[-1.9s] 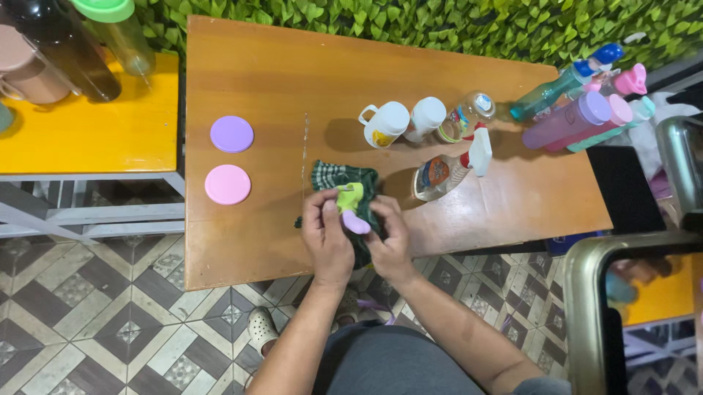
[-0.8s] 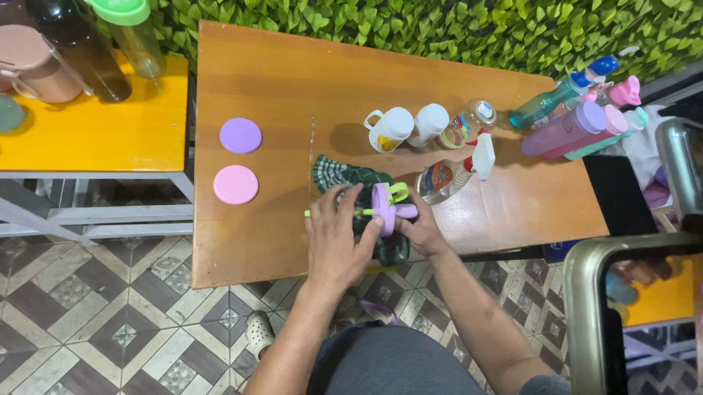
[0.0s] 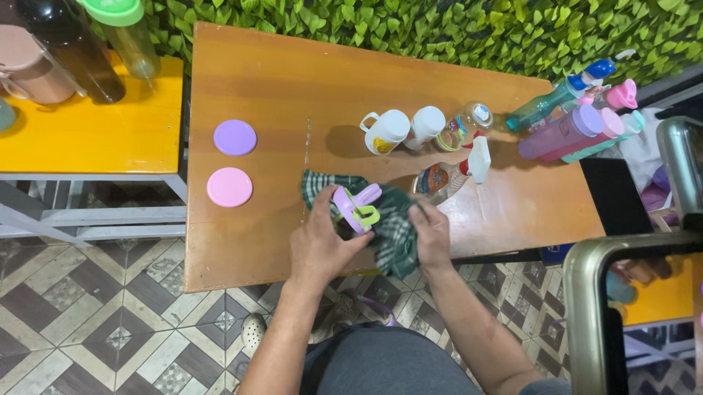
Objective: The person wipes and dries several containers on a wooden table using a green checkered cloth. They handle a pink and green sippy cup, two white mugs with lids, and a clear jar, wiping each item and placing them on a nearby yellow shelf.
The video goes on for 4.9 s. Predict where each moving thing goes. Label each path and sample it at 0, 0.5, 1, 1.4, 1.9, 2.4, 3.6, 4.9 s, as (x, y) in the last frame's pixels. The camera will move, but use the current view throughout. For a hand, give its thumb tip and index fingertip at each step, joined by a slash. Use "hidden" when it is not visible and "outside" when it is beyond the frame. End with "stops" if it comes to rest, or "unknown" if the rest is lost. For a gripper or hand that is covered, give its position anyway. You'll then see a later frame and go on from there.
purple sippy cup lid with green straw: (351, 208) (355, 223) (347, 221) (343, 225) (369, 222) (361, 216) (322, 188) (339, 197)
green checkered cloth: (382, 217) (340, 194) (348, 198) (341, 197) (352, 198) (382, 189) (334, 177) (361, 184)
left hand: (373, 236)/(334, 186) (366, 248)/(338, 200) (348, 247)/(328, 194) (347, 249)/(328, 197) (390, 247)/(356, 197) (385, 236)/(345, 199) (340, 214)/(308, 168) (334, 203)/(348, 182)
right hand: (409, 206)/(399, 195) (370, 228)/(369, 208) (377, 208)/(379, 193) (369, 216)/(368, 198) (417, 201)/(396, 193) (416, 193)/(415, 160) (366, 214)/(361, 198) (392, 209)/(388, 183)

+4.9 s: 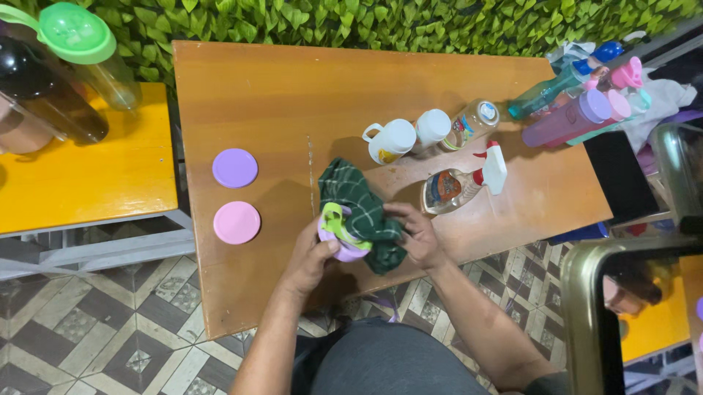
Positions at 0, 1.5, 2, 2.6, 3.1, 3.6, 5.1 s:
purple sippy cup lid with green straw: (342, 234) (341, 225) (343, 229) (341, 235) (345, 251) (338, 242) (347, 244)
green checkered cloth: (362, 211) (393, 180) (372, 186) (372, 189) (364, 199) stops
left hand: (337, 244)/(350, 214) (337, 241)/(341, 207) (324, 219)/(348, 214) (333, 226)/(344, 212) (332, 231)/(344, 240) (327, 225)/(347, 227) (327, 227)/(343, 239)
right hand: (396, 234)/(390, 207) (368, 221)/(362, 210) (373, 228)/(360, 222) (360, 239)/(352, 223) (357, 239)/(363, 226) (362, 242)/(364, 233) (365, 215)/(336, 199)

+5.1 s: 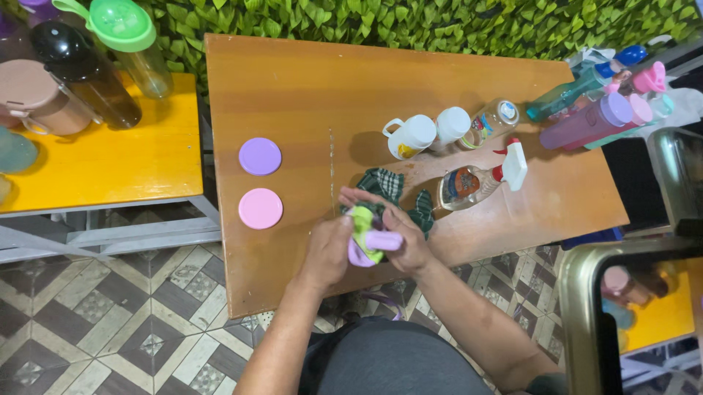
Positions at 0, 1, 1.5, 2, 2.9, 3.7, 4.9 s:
purple sippy cup lid with green straw: (366, 237) (369, 212) (392, 218) (378, 224) (376, 235) (395, 227) (339, 211)
green checkered cloth: (387, 195) (388, 199) (367, 210) (383, 215) (389, 210) (368, 198) (378, 188)
left hand: (347, 220)/(361, 232) (352, 201)/(363, 215) (381, 210)/(388, 207) (345, 213)/(372, 206) (360, 208)/(373, 234) (377, 198)/(386, 225) (316, 187)/(344, 208)
right hand: (385, 208)/(355, 192) (397, 232)/(378, 203) (421, 228)/(411, 223) (419, 232)/(422, 207) (411, 173)/(394, 174) (400, 219)/(395, 207) (345, 229)/(336, 214)

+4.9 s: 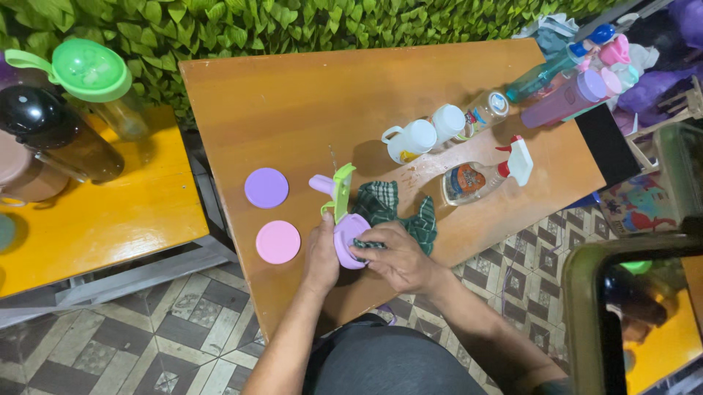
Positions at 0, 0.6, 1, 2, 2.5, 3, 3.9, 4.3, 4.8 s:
purple sippy cup lid with green straw: (350, 236) (366, 232) (386, 243) (387, 258) (382, 267) (365, 275) (378, 278) (379, 225) (401, 223)
green checkered cloth: (393, 214) (399, 212) (389, 223) (368, 220) (377, 219) (394, 230) (388, 226) (398, 230) (385, 231)
left hand: (324, 215)/(354, 231) (346, 216)/(366, 239) (362, 219)/(387, 236) (371, 227)/(393, 238) (365, 230)/(394, 244) (360, 238)/(378, 250) (383, 249)/(379, 283) (384, 226)/(374, 213) (409, 234)/(388, 213)
right hand: (364, 261)/(353, 247) (384, 248)/(384, 241) (403, 239)/(401, 232) (386, 224)/(387, 185) (390, 228)/(385, 192) (402, 216)/(391, 198) (419, 217)/(409, 209) (421, 221)/(418, 222) (421, 223)/(421, 207)

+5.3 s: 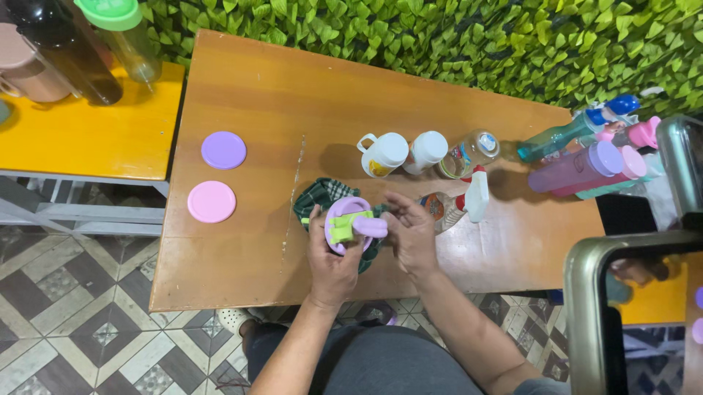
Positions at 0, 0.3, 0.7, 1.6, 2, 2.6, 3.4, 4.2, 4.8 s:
purple sippy cup lid with green straw: (349, 225) (332, 219) (305, 186) (316, 181) (333, 178) (346, 171) (325, 133) (316, 137) (316, 137)
green checkered cloth: (334, 214) (338, 218) (339, 220) (339, 212) (351, 218) (352, 222) (350, 208) (362, 211) (369, 208)
left hand: (362, 234)/(347, 216) (345, 225)/(331, 212) (322, 200)/(303, 182) (323, 196)/(322, 180) (342, 191)/(338, 179) (351, 185)/(344, 176) (331, 139)/(321, 134) (323, 134)/(309, 117) (357, 198)/(355, 179)
right hand: (385, 222)/(386, 202) (371, 231)/(378, 206) (349, 218)/(357, 194) (356, 208)/(346, 194) (369, 199)/(371, 194) (374, 213)/(379, 211) (339, 220)/(344, 197) (359, 218)/(365, 201) (382, 180)/(404, 148)

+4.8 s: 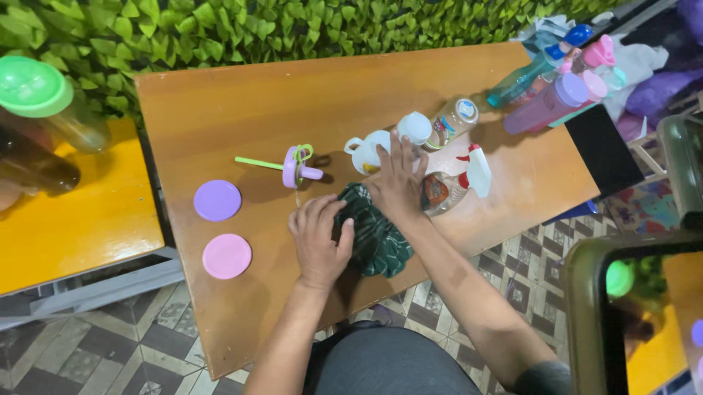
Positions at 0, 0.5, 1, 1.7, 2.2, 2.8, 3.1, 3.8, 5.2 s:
green checkered cloth: (373, 233) (373, 233) (373, 233) (373, 233) (373, 233) (373, 233) (373, 233) (378, 344) (426, 299)
white mug with yellow cartoon print: (372, 153) (366, 221) (382, 247) (384, 255) (391, 270) (355, 297) (330, 312) (342, 340) (408, 289)
clear spray bottle with white and red trigger: (449, 189) (449, 189) (448, 192) (485, 281) (495, 261) (453, 193) stops
left hand: (349, 222)/(342, 204) (384, 236)/(352, 195) (349, 216)/(369, 212) (370, 242)/(357, 221) (369, 254)/(371, 242) (331, 285)/(332, 268) (307, 299)/(309, 281) (355, 337)/(319, 309) (421, 301)/(370, 263)
right hand: (366, 184)/(381, 147) (401, 223)/(385, 217) (451, 189)/(470, 157) (466, 279)/(450, 268) (483, 244)/(465, 213) (458, 204)/(483, 170) (388, 256)/(384, 241) (370, 300)/(362, 296) (437, 260)/(413, 231)

